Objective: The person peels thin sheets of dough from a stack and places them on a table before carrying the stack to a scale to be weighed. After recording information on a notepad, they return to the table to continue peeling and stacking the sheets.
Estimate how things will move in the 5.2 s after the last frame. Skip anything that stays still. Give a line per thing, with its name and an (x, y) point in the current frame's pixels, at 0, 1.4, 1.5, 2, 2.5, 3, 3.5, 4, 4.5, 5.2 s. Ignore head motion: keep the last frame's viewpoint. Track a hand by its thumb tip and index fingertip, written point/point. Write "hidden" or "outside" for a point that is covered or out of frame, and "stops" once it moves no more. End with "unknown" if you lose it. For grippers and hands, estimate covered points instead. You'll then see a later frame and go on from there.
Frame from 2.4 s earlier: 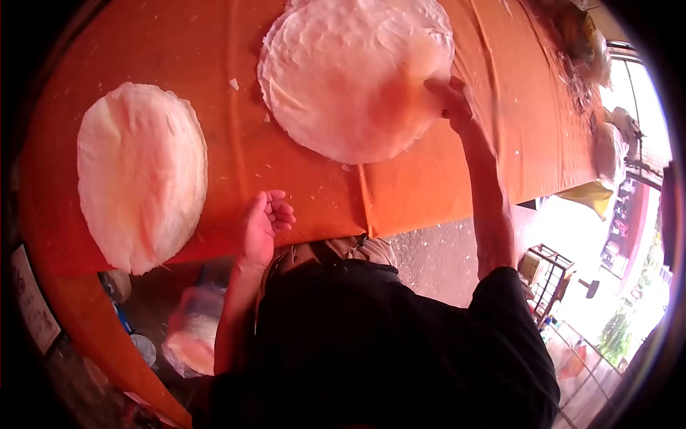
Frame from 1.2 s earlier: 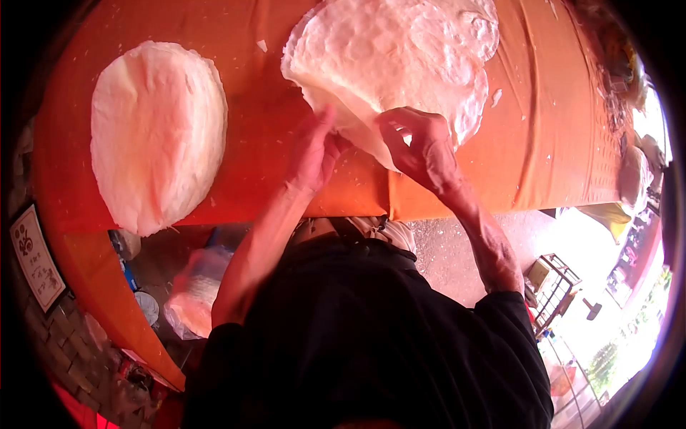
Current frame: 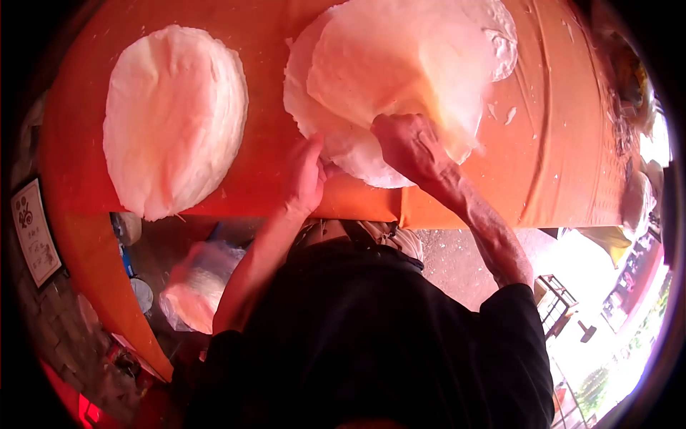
thin round dough sheet: hidden (421, 31) (421, 31) (420, 38) (403, 84) (399, 88) (395, 92) (392, 96) (397, 83) (386, 83)
thin round dough sheet: (399, 64) (541, 32) (594, 20) (457, 13) (441, 37) (422, 56) (425, 54) (444, 61) (560, 16) hidden
left hand: (320, 135)/(336, 128) (377, 59)/(384, 61) (371, 54)/(373, 56) (406, 33)/(407, 34) (392, 105)/(395, 97) (364, 83)/(375, 81) (395, 101)/(402, 95) (355, 103)/(360, 101) (336, 116)/(350, 110) (351, 139)/(369, 144)

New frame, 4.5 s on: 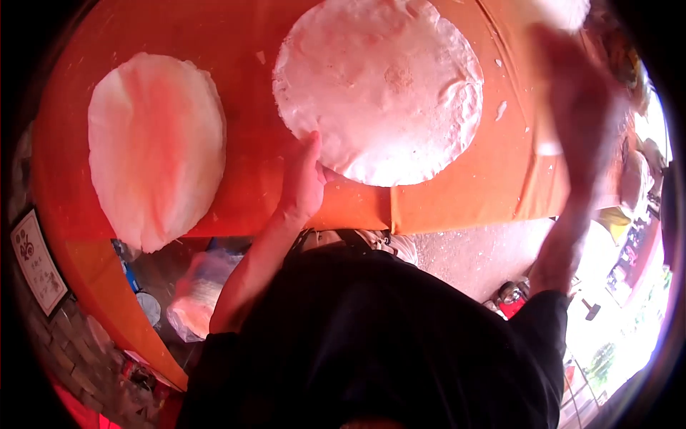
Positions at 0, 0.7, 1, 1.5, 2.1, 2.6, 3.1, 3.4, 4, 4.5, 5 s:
thin round dough sheet: (377, 91) (366, 94) (396, 119) (337, 101) (346, 91) (144, 138) (159, 158) (173, 157) (163, 151) (163, 151) hidden
left hand: (316, 134)/(331, 125) (333, 158)/(353, 161) (293, 145)/(305, 128) (266, 148)/(263, 135) (259, 140)/(259, 134) (70, 225)/(73, 205) (117, 212)/(116, 209) (113, 220)/(114, 217) (141, 186)/(120, 173) (143, 188)/(119, 178) (125, 202)/(108, 202)
right hand: (553, 53)/(542, 28) (317, 158)/(338, 143) (379, 62)/(365, 66) (428, 77)/(423, 77) (461, 42)/(460, 42) outside (172, 109)/(194, 111) (178, 81)/(204, 51) (168, 198)/(154, 164) (158, 132)/(148, 104) (112, 100)/(115, 79)

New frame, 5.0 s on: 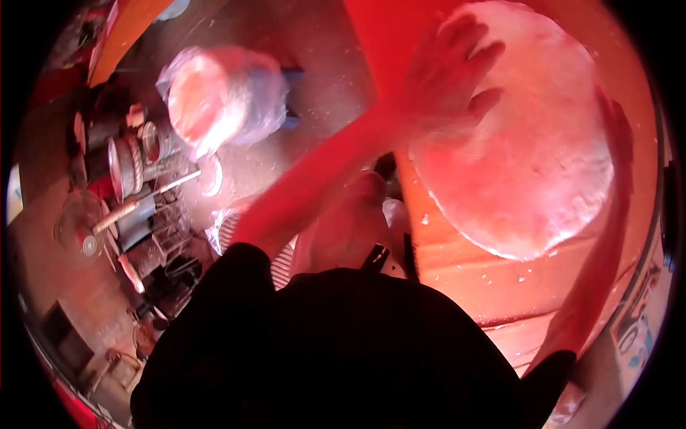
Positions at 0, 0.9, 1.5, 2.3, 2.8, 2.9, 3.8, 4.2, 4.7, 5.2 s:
thick stack of dough sheets: (512, 131) (503, 135) (501, 128) (506, 130) (496, 115) (496, 115) (496, 115) (496, 115) (509, 124) (509, 127)
left hand: (495, 97)/(494, 49) (466, 64)/(441, 25) (464, 69)/(435, 32) (458, 71)/(439, 40) (222, 136)/(229, 141) (211, 145)/(219, 155) (211, 118)/(208, 121) (300, 53)/(309, 37) (452, 74)/(440, 52) (451, 49)/(441, 68)
right hand: (589, 90)/(594, 82) (602, 107)/(621, 106) (586, 106)/(602, 93) (593, 145)/(608, 133) (593, 123)/(622, 114) (587, 87)/(619, 75) outside (561, 129)/(585, 147) (592, 162)/(583, 168) (591, 163)/(574, 161)

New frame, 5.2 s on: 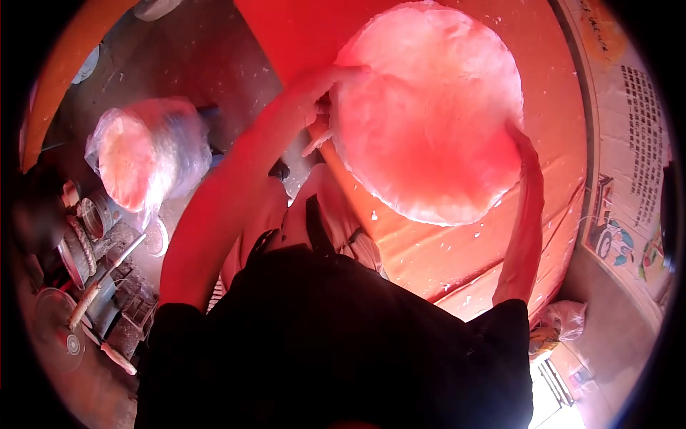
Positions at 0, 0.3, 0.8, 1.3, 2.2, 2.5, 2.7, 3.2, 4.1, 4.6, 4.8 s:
thick stack of dough sheets: (427, 115) (427, 117) (428, 121) (428, 124) (429, 116) (395, 124) (296, 110) (113, 178) (122, 173) stops
left hand: (363, 63)/(355, 81) (364, 67)/(359, 91) (366, 69)/(365, 84) (370, 72)/(370, 79) (372, 69)/(381, 72) (300, 106)/(306, 88) (187, 142)/(200, 131) (94, 226)/(98, 214) (113, 213)/(119, 204) (133, 219)/(136, 215) (163, 221)/(161, 218)
right hand: (509, 119)/(493, 122) (507, 118)/(500, 123) (512, 119)/(495, 114) (511, 124)/(495, 118) (515, 128)/(502, 119) (510, 134)/(500, 119) (479, 66)/(471, 52) (103, 126)/(112, 120) (101, 131)/(100, 128) (150, 128)/(156, 128) (151, 121)/(155, 123)

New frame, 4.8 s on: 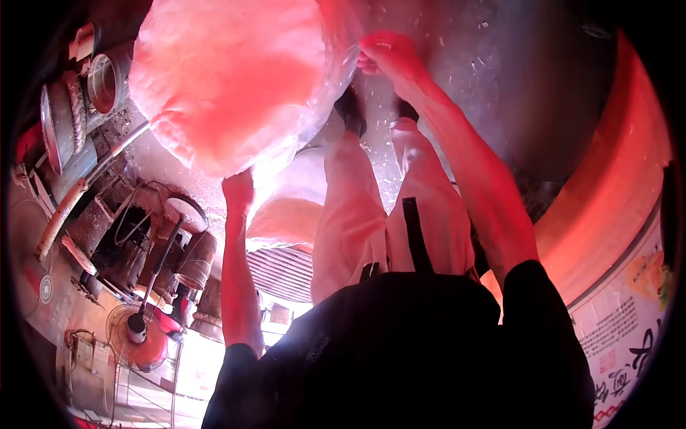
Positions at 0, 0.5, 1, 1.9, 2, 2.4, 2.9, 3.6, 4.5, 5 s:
left hand: (252, 165)/(245, 154) (292, 190)/(298, 177) (285, 180)/(288, 163) (210, 152)/(193, 151) (193, 145)/(187, 146) (169, 134)/(173, 124) (159, 104)/(162, 95) (185, 135)/(193, 131) (194, 214)/(175, 219) (306, 130)/(275, 107)
right hand: (361, 40)/(359, 44) (373, 39)/(370, 41) (349, 91)/(371, 57) outside outside outside outside outside outside unknown

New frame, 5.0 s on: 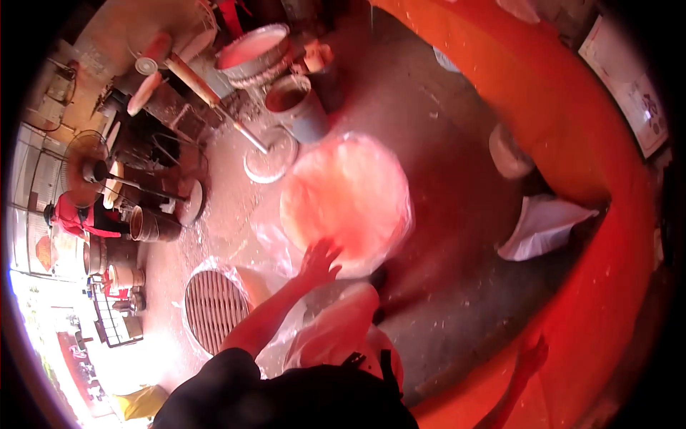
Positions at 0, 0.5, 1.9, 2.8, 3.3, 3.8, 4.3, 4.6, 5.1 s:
left hand: (338, 267)/(341, 246) (342, 258)/(343, 245) (358, 19)/(355, 19) outside outside outside outside outside outside
right hand: (528, 338)/(543, 334) (527, 298)/(536, 301) (440, 33)/(443, 33) outside outside outside outside outside outside

